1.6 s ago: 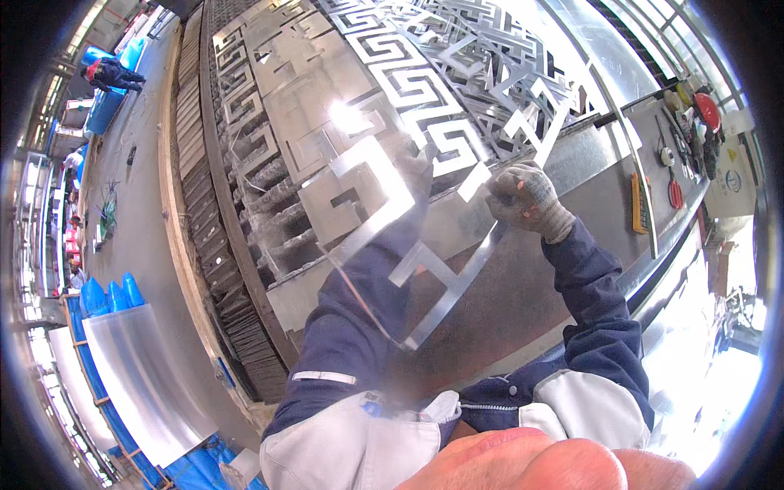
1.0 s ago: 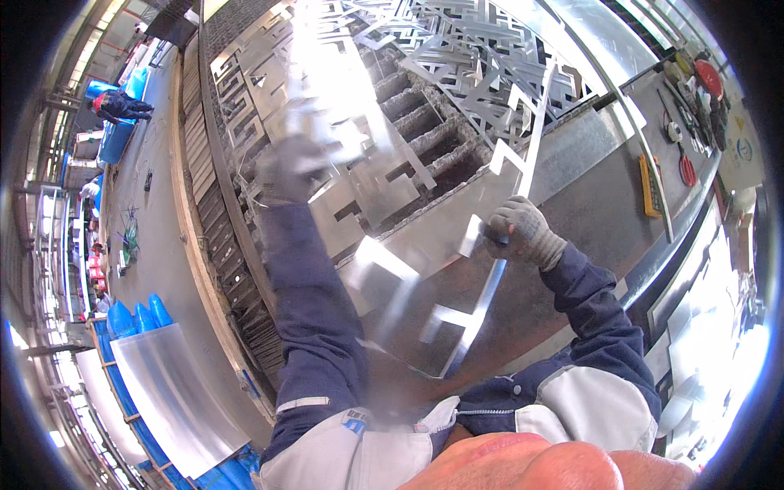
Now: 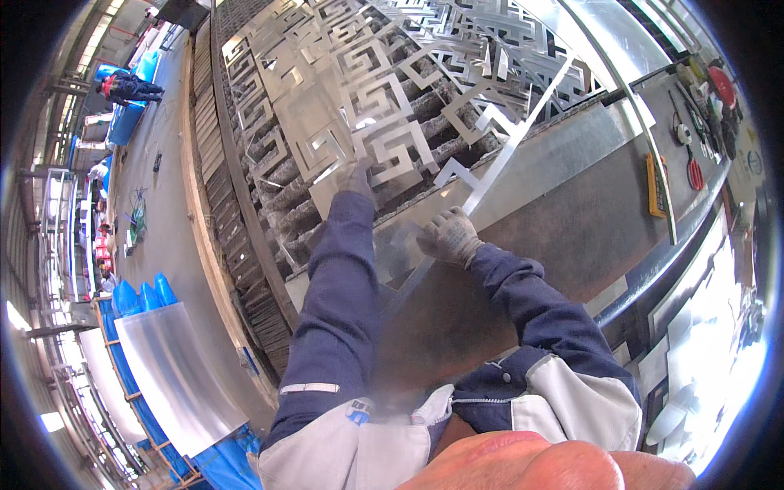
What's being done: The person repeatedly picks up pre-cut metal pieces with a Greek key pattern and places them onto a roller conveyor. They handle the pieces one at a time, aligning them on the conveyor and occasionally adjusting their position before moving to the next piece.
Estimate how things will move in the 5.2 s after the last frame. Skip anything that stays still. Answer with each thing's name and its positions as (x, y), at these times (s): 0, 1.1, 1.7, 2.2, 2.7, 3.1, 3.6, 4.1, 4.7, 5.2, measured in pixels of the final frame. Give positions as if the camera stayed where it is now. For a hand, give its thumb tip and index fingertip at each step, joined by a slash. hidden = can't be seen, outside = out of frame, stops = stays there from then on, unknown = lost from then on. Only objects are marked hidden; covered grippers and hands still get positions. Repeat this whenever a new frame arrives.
Greek key patterned metal strip: (365, 86) (377, 39) (380, 48) (360, 42) (344, 28) (327, 30) (366, 60) (354, 40) (344, 73) (388, 49)
thin toothed metal scrap frame: (468, 208) (467, 185) (448, 186) (445, 247) (397, 241) (423, 227) (431, 204) (438, 228) (443, 183) (443, 183)
left hand: (371, 161)/(372, 160) (390, 111)/(390, 107) (414, 141)/(411, 142) (424, 252)/(410, 251) (382, 201)/(368, 207) (410, 198)/(400, 201) (426, 209)/(421, 205) (433, 211)/(422, 209) (372, 139)/(372, 129) (427, 104)/(425, 93)
right hand: (425, 242)/(428, 234) (426, 229)/(422, 214) (457, 87)/(450, 83) (425, 111)/(424, 100) (398, 56)/(396, 53) (413, 67)/(410, 57) (424, 58)/(422, 36) (416, 100)/(417, 90) (404, 151)/(401, 150) (454, 90)/(453, 81)

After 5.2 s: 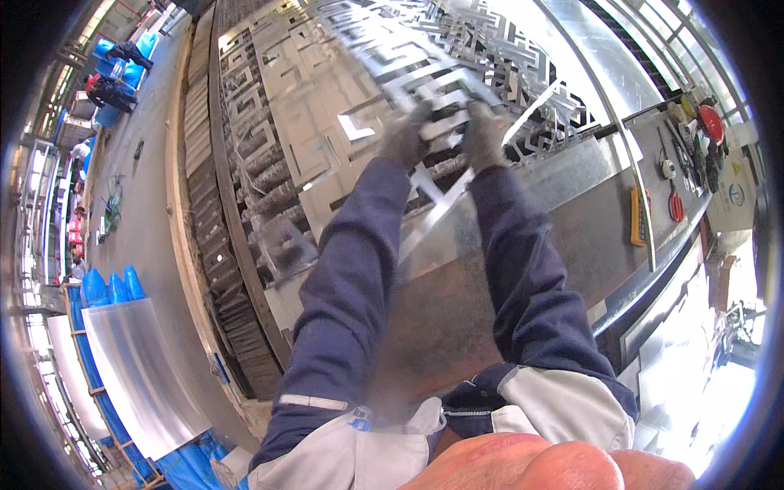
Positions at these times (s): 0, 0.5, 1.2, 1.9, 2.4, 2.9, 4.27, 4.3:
Greek key patterned metal strip: (402, 61) (423, 45) (430, 58) (424, 49) outside (451, 18) outside outside
thin toothed metal scrap frame: (447, 202) (481, 185) (486, 184) (503, 177) (517, 150) (532, 149) (539, 123) (546, 132)
left hand: (433, 121)/(431, 110) (464, 193)/(441, 155) (461, 208)/(441, 165) (462, 212)/(440, 163) (462, 215)/(440, 164) (465, 199)/(444, 156) (396, 86)/(385, 97) (403, 95)/(390, 105)
right hand: (461, 111)/(461, 101) (519, 89)/(520, 81) (527, 117)/(531, 108) (462, 103)/(457, 99) (456, 54)/(450, 49) (478, 52)/(471, 49) (430, 13)/(431, 6) (428, 16)/(427, 9)

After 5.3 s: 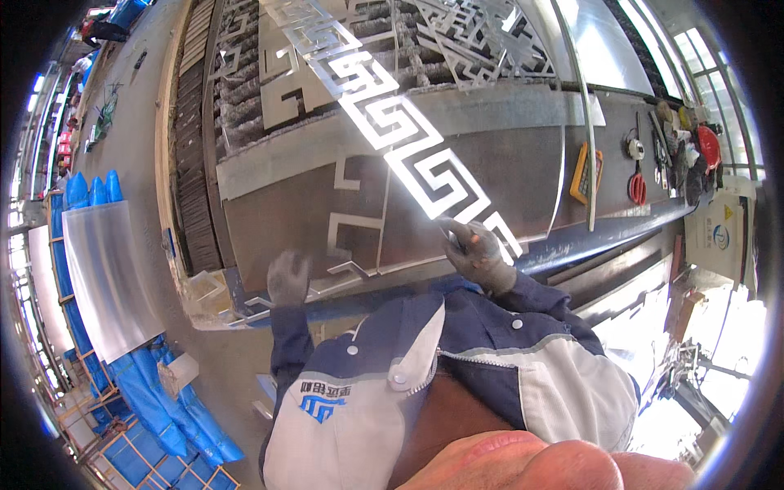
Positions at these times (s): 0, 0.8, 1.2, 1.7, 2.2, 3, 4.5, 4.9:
Greek key patterned metal strip: (386, 122) (393, 98) (413, 54) (421, 65) (400, 94) (391, 76) (456, 36) (419, 64)
thin toothed metal scrap frame: (368, 272) (398, 236) stops
left hand: (305, 257)/(297, 252) (400, 106)/(394, 98) (415, 82)/(404, 69) (405, 71)/(398, 57) (387, 86)/(383, 76) (393, 89)/(384, 77) (381, 40)/(376, 42) (368, 100)/(396, 93)
right hand: (447, 242)/(441, 218) (457, 229)/(453, 210) (459, 215)/(455, 195) (444, 217)/(441, 195) (432, 225)/(426, 200) (433, 175)/(443, 140) (501, 90)/(498, 97) (494, 153)/(491, 155)

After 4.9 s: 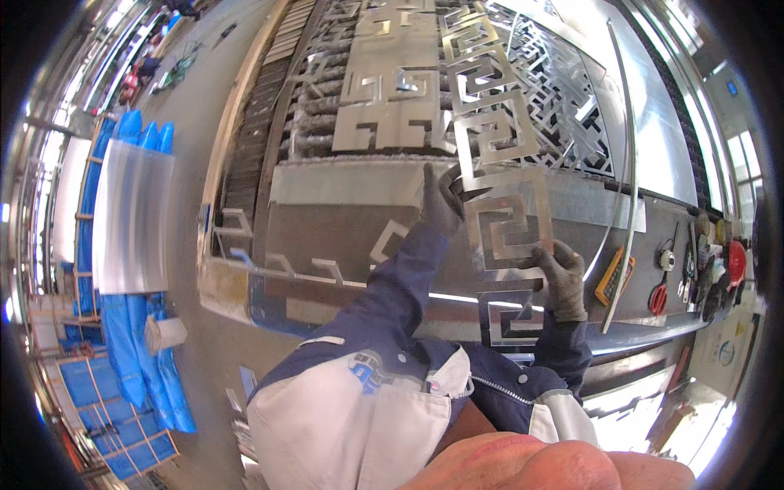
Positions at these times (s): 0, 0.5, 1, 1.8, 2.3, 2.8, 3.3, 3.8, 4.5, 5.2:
Greek key patterned metal strip: (496, 141) (406, 155) (242, 207) (191, 306) (210, 295) (180, 276) (145, 229) (162, 229) (172, 208) (172, 208)
left hand: (440, 160)/(466, 160) (329, 261)/(336, 232) (204, 347)/(187, 331) (181, 360)/(169, 353) (145, 330)/(142, 325) (116, 294)/(120, 295) (109, 247)/(110, 247) (129, 256)/(130, 257) (139, 239)/(142, 240) (176, 199)/(179, 199)
right hand: (539, 246)/(535, 246) (433, 346)/(432, 335) (190, 332)/(189, 325) (155, 296)/(160, 294) (180, 296)/(183, 294) (145, 256)/(147, 258) (150, 220)/(155, 220) (161, 247)/(165, 248) (169, 245)/(174, 244) (194, 265)/(200, 264)

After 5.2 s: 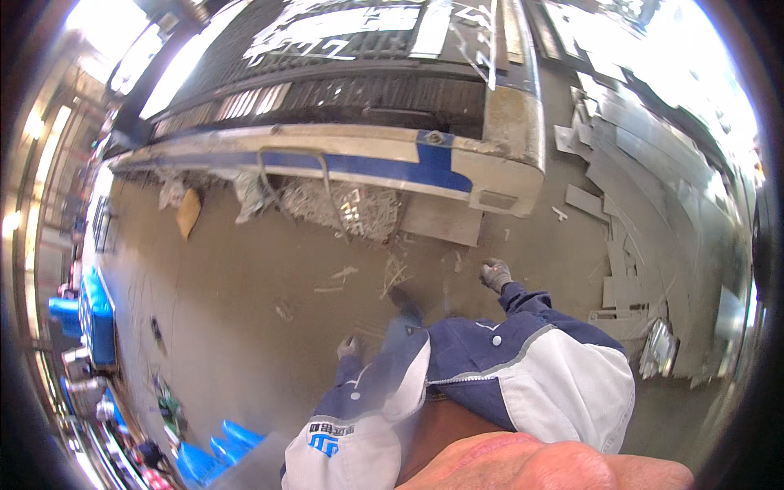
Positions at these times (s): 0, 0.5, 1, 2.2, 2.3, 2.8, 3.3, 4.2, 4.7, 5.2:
thin toothed metal scrap frame: (488, 43) (488, 43) (464, 40) (436, 123) (435, 150) (409, 125) (446, 30) outside outside outside
left hand: (356, 336)/(357, 336) (335, 256)/(338, 258) (354, 207)/(351, 210) (437, 296)/(425, 289) (436, 301)/(425, 298) (382, 176)/(365, 178) outside outside outside outside
right hand: (482, 265)/(480, 262) (476, 117)/(494, 105) (433, 73)/(434, 73) (382, 375)/(335, 358) (405, 360)/(361, 347) (512, 182)/(499, 159) (563, 114)/(554, 104) outside outside outside

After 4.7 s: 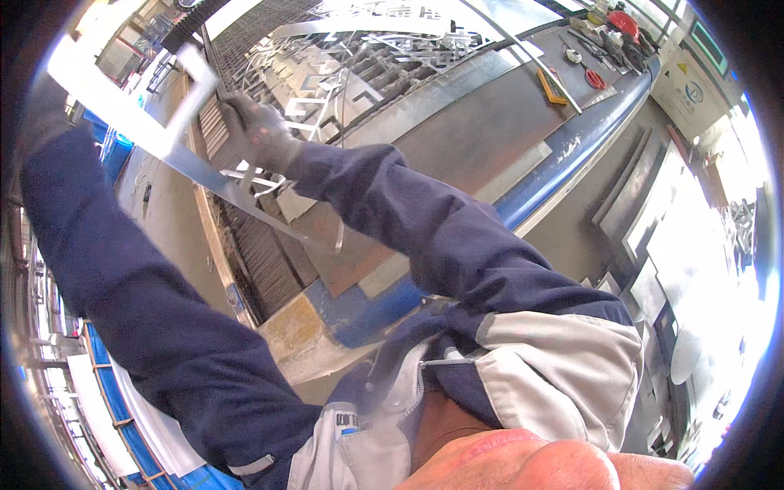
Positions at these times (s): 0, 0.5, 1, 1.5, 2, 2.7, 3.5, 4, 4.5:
thin toothed metal scrap frame: (159, 141) (236, 93) (253, 112) (190, 103) (199, 218) (337, 161) (339, 137) (218, 271) (286, 456)
long plain metal strip: (358, 26) (358, 26) outside outside (417, 37) (417, 37) (401, 68) (217, 210) (245, 475)
left hand: (113, 97)/(88, 97) (311, 131)/(282, 125) (293, 115)/(285, 118) (222, 87)/(212, 88) (239, 212)/(228, 215) (367, 186)/(357, 189) (362, 167)/(349, 162) (266, 322)/(252, 326) (348, 414)/(348, 416)
right hand: (228, 116)/(224, 107) (279, 80)/(275, 68) (396, 34)/(400, 13) outside (451, 170)/(441, 167) (453, 149)/(451, 150) (473, 103)/(476, 112) (331, 139)/(331, 134) (229, 395)/(210, 395)

